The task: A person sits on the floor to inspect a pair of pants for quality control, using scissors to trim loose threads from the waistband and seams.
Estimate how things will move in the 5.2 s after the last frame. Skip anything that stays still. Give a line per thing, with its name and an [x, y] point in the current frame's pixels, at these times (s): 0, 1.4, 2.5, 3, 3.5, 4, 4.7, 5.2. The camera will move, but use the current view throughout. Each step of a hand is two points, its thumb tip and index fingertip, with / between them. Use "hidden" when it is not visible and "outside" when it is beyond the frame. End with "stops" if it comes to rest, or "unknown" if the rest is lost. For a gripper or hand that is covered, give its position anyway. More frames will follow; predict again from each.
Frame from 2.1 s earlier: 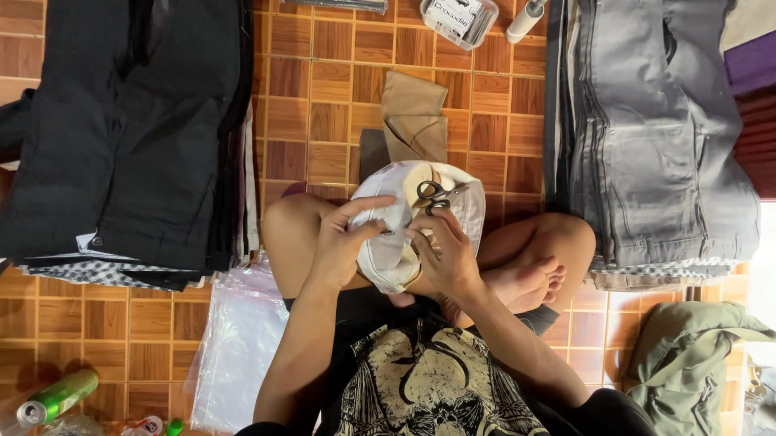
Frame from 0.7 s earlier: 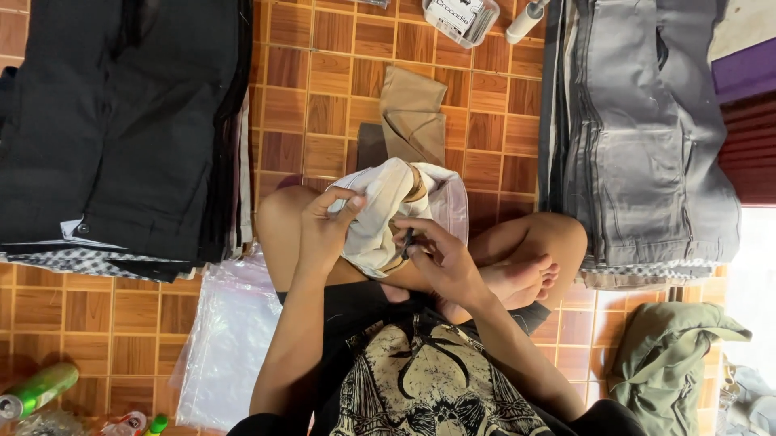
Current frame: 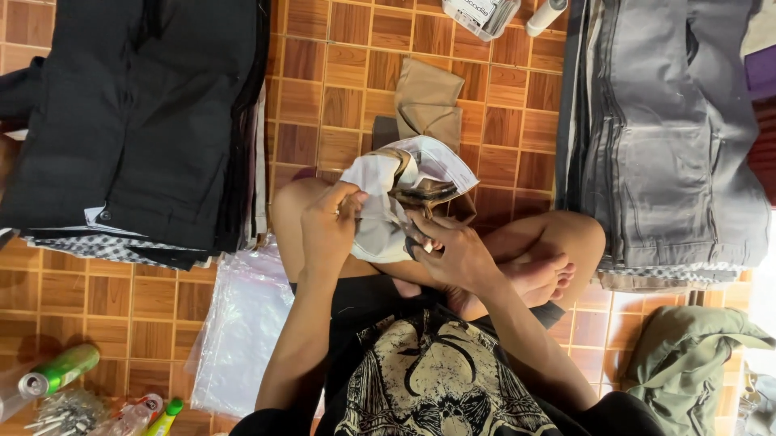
khaki pants with white lining: [412, 176] [399, 179] [449, 193] [442, 190] [438, 192] [442, 197] [453, 200] [446, 188]
black-handled scissors: [429, 216] [411, 142] [478, 195] [460, 190] [454, 196] [470, 208] [490, 219] [476, 233]
left hand: [368, 192]/[365, 204] [404, 249]/[395, 264] [443, 206]/[449, 217] [422, 204]/[430, 212] [429, 217]/[433, 208] [424, 223]/[418, 221] [433, 256]/[428, 239] [448, 256]/[438, 206]
right hand: [414, 250]/[408, 213] [397, 162]/[411, 120] [476, 215]/[482, 189] [459, 211]/[466, 186] [454, 212]/[460, 187] [467, 226]/[476, 194] [484, 236]/[500, 203] [454, 247]/[467, 213]

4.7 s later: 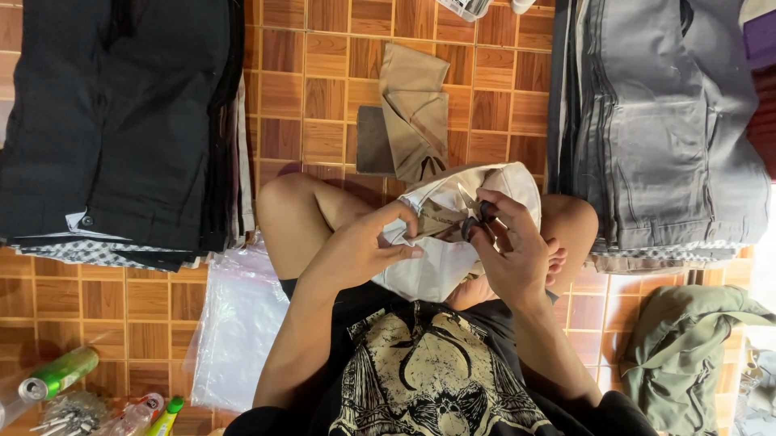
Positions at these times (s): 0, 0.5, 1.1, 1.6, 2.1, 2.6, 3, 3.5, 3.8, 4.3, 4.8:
khaki pants with white lining: [434, 194] [426, 182] [416, 182] [420, 182] [424, 191] [430, 177] [436, 177] [432, 177] [431, 178] [430, 178] [426, 194]
black-handled scissors: [474, 212] [457, 228] [443, 242] [447, 240] [461, 222] [450, 241] [446, 238] [441, 237] [440, 236] [451, 227] [476, 249]
left hand: [415, 252]/[409, 235] [429, 252]/[417, 201] [404, 233]/[410, 198] [431, 255]/[423, 230] [420, 231]/[416, 231] [421, 204]/[407, 230] [430, 211]/[416, 229] [430, 212]/[418, 229] [427, 210]/[415, 230] [431, 211]/[418, 228] [414, 250]/[422, 241]
right hand: [468, 229]/[483, 195] [435, 242]/[448, 206] [434, 249]/[440, 226] [439, 250]/[446, 220] [467, 235]/[462, 203] [451, 264]/[454, 221] [444, 258]/[450, 217] [442, 255]/[448, 218] [441, 251]/[447, 217] [456, 250]/[462, 218] [485, 249]/[454, 217]

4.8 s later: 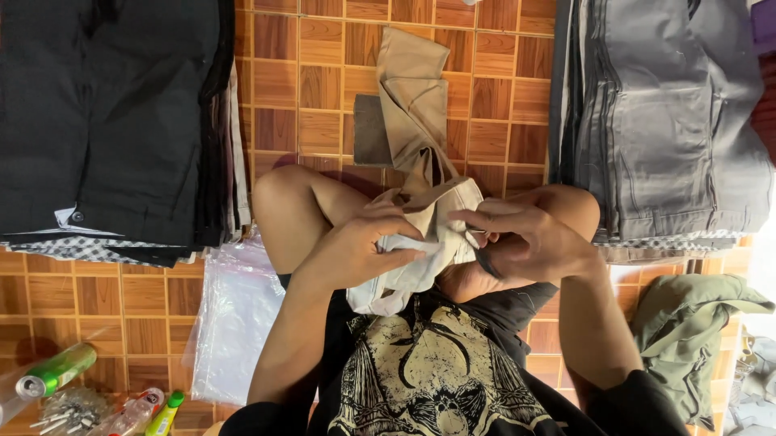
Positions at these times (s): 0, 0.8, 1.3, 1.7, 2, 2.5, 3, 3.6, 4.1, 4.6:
black-handled scissors: [478, 247] [464, 254] [460, 257] [456, 258] [451, 258] [448, 253] [457, 251] [453, 254] [450, 255] [465, 182]
left hand: [414, 249]/[422, 240] [416, 263]/[419, 252] [414, 261]/[416, 252] [411, 260]/[413, 251] [410, 261]/[411, 250] [407, 259]/[409, 247] [408, 259]/[407, 248] [407, 259]/[410, 251] [407, 257]/[408, 248] [396, 258]/[402, 249]
right hand: [486, 247]/[455, 214] [496, 264]/[475, 241] [488, 274]/[473, 251] [479, 284]/[465, 256] [475, 284]/[464, 255] [469, 274]/[459, 251] [476, 277]/[462, 242] [477, 278]/[462, 251] [473, 277]/[461, 249] [502, 201]/[495, 140]

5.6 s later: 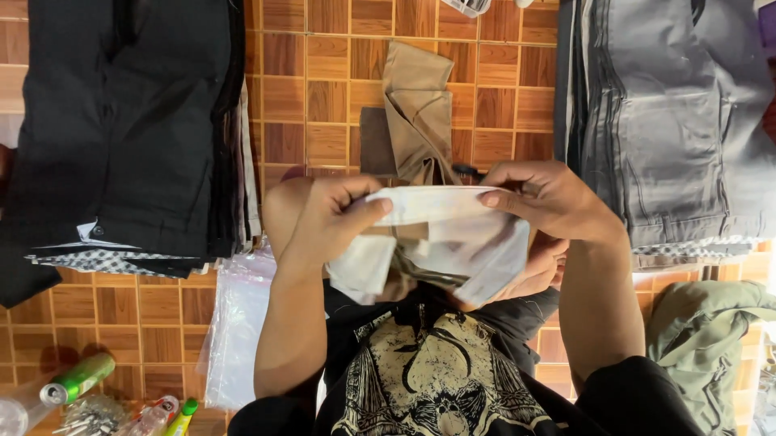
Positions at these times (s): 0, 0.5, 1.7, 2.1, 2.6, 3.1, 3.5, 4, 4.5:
khaki pants with white lining: [427, 200] [441, 199] [390, 177] [390, 180] [398, 187] [413, 186] [418, 194] [415, 193] [421, 197]
black-handled scissors: [467, 174] [475, 145] [463, 238] [458, 177] [447, 178] [460, 196] [463, 194] [437, 199] [494, 167]
left hand: [391, 206]/[384, 218] [409, 230]/[378, 245] [339, 242]/[345, 187] [348, 254]/[344, 190] [358, 253]/[373, 265] [414, 236]/[400, 190] [419, 224]/[420, 230] [431, 234]/[431, 243] [428, 245]/[427, 242]
right hand: [484, 198]/[483, 209] [498, 160]/[495, 170] [445, 257]/[438, 255] [424, 213]/[429, 205] [434, 219]/[437, 230] [458, 225]/[464, 237] [460, 225]/[460, 204] [437, 239]/[432, 224] [457, 214]/[456, 209]

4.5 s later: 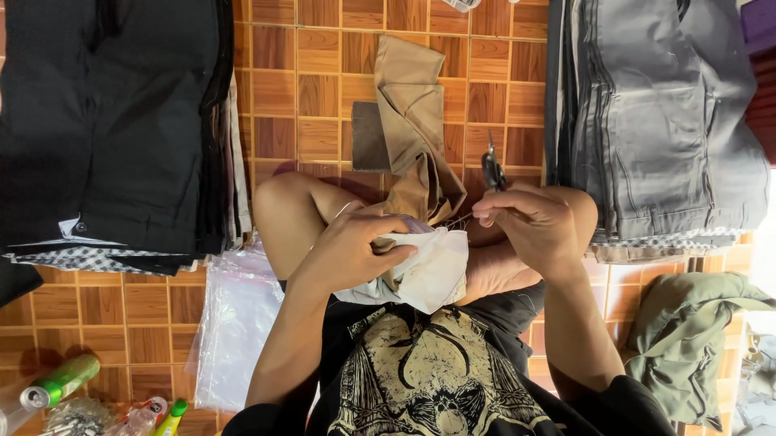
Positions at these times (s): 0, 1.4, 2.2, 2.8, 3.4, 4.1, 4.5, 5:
khaki pants with white lining: [420, 197] [416, 188] [419, 186] [421, 187] [417, 180] [414, 185] [412, 187] [408, 188]
black-handled scissors: [492, 167] [469, 197] [505, 211] [518, 219] [512, 234] [501, 232] stops
left hand: [427, 246]/[425, 243] [442, 218]/[438, 226] [422, 208]/[424, 211] [431, 212]/[436, 211] [447, 214]/[448, 213] [460, 223]/[458, 221] [460, 227]/[457, 230] [461, 231]/[460, 229]
right hand: [455, 214]/[454, 209] [452, 233]/[461, 223] [496, 216]/[498, 181] [524, 225]/[521, 191] [552, 266]/[520, 222] [544, 251]/[502, 223] [542, 242]/[512, 228] [534, 247]/[520, 238]

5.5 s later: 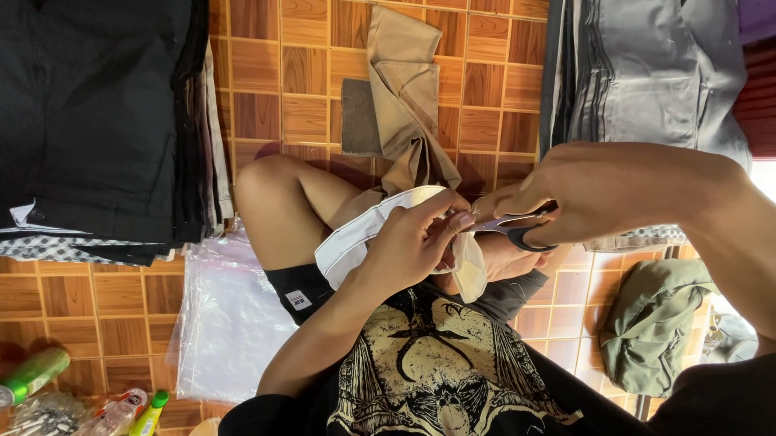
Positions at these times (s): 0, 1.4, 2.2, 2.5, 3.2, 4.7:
khaki pants with white lining: [409, 176] [423, 183] [426, 179] [433, 173] [430, 181] [421, 167]
black-handled scissors: [504, 225] [483, 185] [498, 180] [482, 188] [489, 183] [530, 204]
left hand: [468, 223]/[465, 224] [351, 176]/[356, 210] [234, 271]/[204, 267] [493, 261]/[470, 206] [487, 231]/[486, 235] [451, 204]/[455, 206]
right hand: [545, 235]/[528, 229] [499, 209]/[496, 221] [496, 212]/[491, 208] [474, 221]/[472, 217] [495, 207]/[491, 216] [525, 223]/[526, 173]

